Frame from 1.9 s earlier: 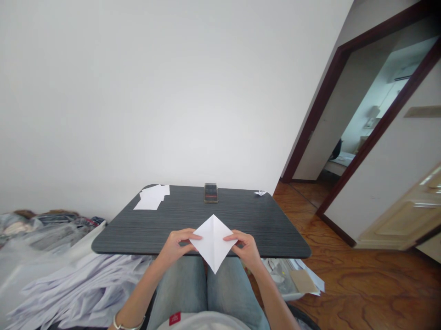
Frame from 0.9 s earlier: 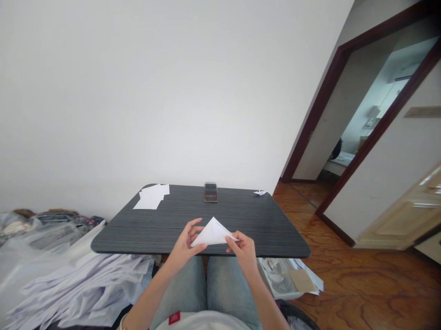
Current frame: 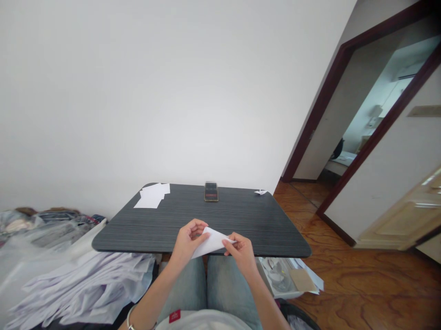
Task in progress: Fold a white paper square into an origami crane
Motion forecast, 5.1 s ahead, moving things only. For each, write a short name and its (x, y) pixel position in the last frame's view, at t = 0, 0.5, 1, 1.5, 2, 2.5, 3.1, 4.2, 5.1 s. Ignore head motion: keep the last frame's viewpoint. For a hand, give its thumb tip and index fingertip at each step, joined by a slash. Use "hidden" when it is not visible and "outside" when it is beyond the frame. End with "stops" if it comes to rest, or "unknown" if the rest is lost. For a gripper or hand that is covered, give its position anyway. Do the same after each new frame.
right hand: (223, 240)/(228, 248) (223, 238)/(226, 236) (216, 241)/(215, 233) (219, 237)/(216, 231) (227, 229)/(223, 233) (231, 226)/(229, 229) (232, 225)/(228, 230) (229, 228)/(228, 233) (241, 222)/(233, 227)

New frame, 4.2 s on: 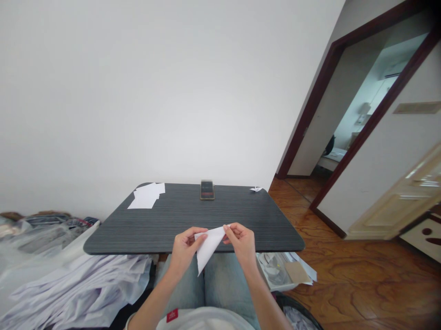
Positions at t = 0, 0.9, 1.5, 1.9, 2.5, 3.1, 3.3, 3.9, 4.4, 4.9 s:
white origami paper sheet: (207, 245) (208, 243) (209, 244) (208, 245) (207, 229) (213, 228) (211, 230) (210, 233) (210, 233) (213, 240)
left hand: (207, 236)/(207, 233) (206, 236)/(206, 233) (208, 236)/(208, 234) (207, 235)/(208, 231) (203, 232)/(199, 228) (209, 239)/(199, 217) (207, 234)/(198, 219) (196, 227)/(186, 225) (208, 235)/(192, 214) (212, 240)/(198, 216)
right hand: (224, 226)/(223, 231) (236, 220)/(228, 226) (232, 222)/(229, 229) (224, 227)/(225, 236) (225, 229)/(225, 236) (222, 232)/(223, 241) (218, 235)/(220, 245) (217, 238)/(218, 247) (216, 238)/(216, 249) (219, 231)/(219, 239)

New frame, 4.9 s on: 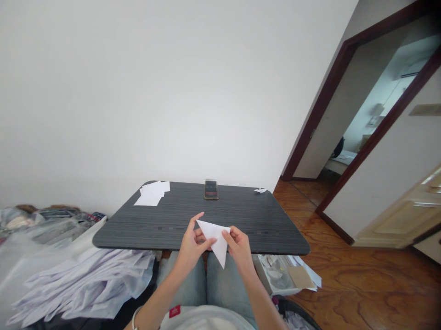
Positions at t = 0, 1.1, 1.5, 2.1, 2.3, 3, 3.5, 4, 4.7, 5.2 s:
white origami paper sheet: (218, 238) (223, 250) (222, 251) (222, 251) (223, 249) stops
left hand: (216, 238)/(203, 214) (224, 255)/(222, 244) (223, 242)/(222, 242) (221, 238)/(223, 243) (224, 245)/(225, 247) (219, 236)/(222, 244) (220, 237)/(216, 246) stops
right hand: (223, 230)/(223, 238) (222, 225)/(220, 226) (222, 225)/(221, 227) (223, 225)/(220, 226) (224, 224)/(221, 224) (224, 224)/(224, 228) (224, 224)/(226, 228) (223, 222)/(222, 223) stops

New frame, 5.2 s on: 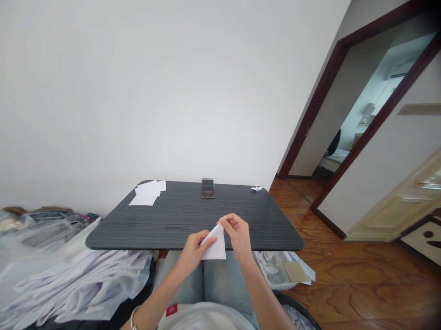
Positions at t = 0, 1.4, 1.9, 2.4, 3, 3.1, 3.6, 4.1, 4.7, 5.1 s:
white origami paper sheet: (216, 246) (216, 248) (206, 243) (206, 230) (211, 231) stops
right hand: (221, 220)/(221, 222) (221, 221)/(222, 228) (219, 222)/(216, 221) (213, 233)/(215, 241) (221, 226)/(220, 230) (220, 227)/(219, 231) (221, 227)/(220, 231) (220, 250)/(218, 236) (220, 255)/(219, 240) (217, 256)/(216, 240)

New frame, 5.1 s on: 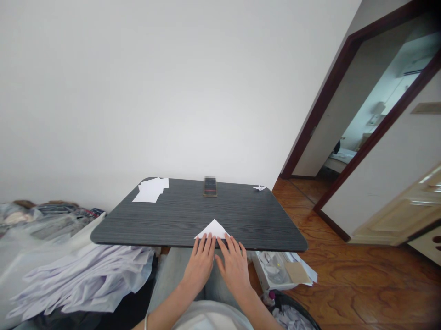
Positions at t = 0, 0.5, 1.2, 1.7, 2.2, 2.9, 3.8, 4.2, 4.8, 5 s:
left hand: (209, 255)/(216, 238) (208, 256)/(217, 239) (207, 255)/(212, 238) (206, 257)/(211, 240) (213, 257)/(217, 241) (201, 254)/(206, 239) (202, 253)/(212, 237) (197, 254)/(206, 238) (193, 254)/(198, 239) (193, 253)/(197, 239)
right hand: (219, 254)/(218, 239) (217, 254)/(217, 238) (214, 255)/(217, 237) (215, 255)/(218, 238) (215, 255)/(216, 238) (222, 254)/(225, 238) (212, 256)/(214, 239) (222, 254)/(223, 239) (233, 254)/(234, 240) (230, 252)/(231, 236)

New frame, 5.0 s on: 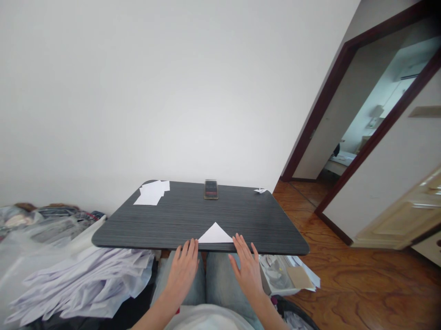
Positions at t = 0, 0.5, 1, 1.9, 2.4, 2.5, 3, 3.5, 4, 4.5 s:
white origami paper sheet: (215, 235) (215, 235) (215, 235) (215, 235) (215, 235) (215, 235) (212, 240) (214, 244) (221, 238) (222, 237)
left hand: (194, 256)/(198, 242) (199, 257)/(204, 240) (211, 258)/(218, 244) (191, 254)/(202, 244) (187, 253)/(194, 244) (191, 249)/(195, 242) (204, 247)/(205, 237) (197, 248)/(203, 246) (189, 231)/(195, 231) (200, 234)/(201, 243)
right hand: (231, 255)/(232, 239) (218, 256)/(216, 242) (219, 255)/(217, 242) (219, 255)/(216, 242) (218, 255)/(216, 242) (217, 255)/(216, 242) (222, 251)/(217, 245) (233, 242)/(231, 235) (227, 244)/(224, 250) (229, 243)/(227, 251)

